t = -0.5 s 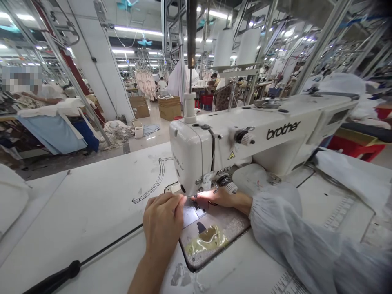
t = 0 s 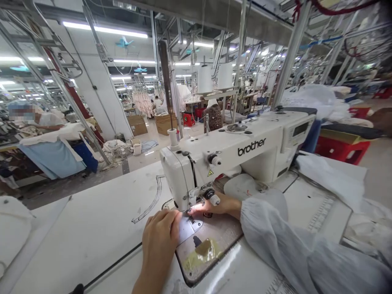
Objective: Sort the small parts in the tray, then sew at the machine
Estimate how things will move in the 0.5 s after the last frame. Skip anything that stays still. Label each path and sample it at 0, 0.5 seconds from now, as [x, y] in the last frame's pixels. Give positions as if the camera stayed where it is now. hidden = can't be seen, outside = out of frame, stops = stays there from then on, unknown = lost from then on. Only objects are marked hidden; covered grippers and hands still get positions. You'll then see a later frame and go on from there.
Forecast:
long black-handled screwdriver: [110, 268] [121, 263]

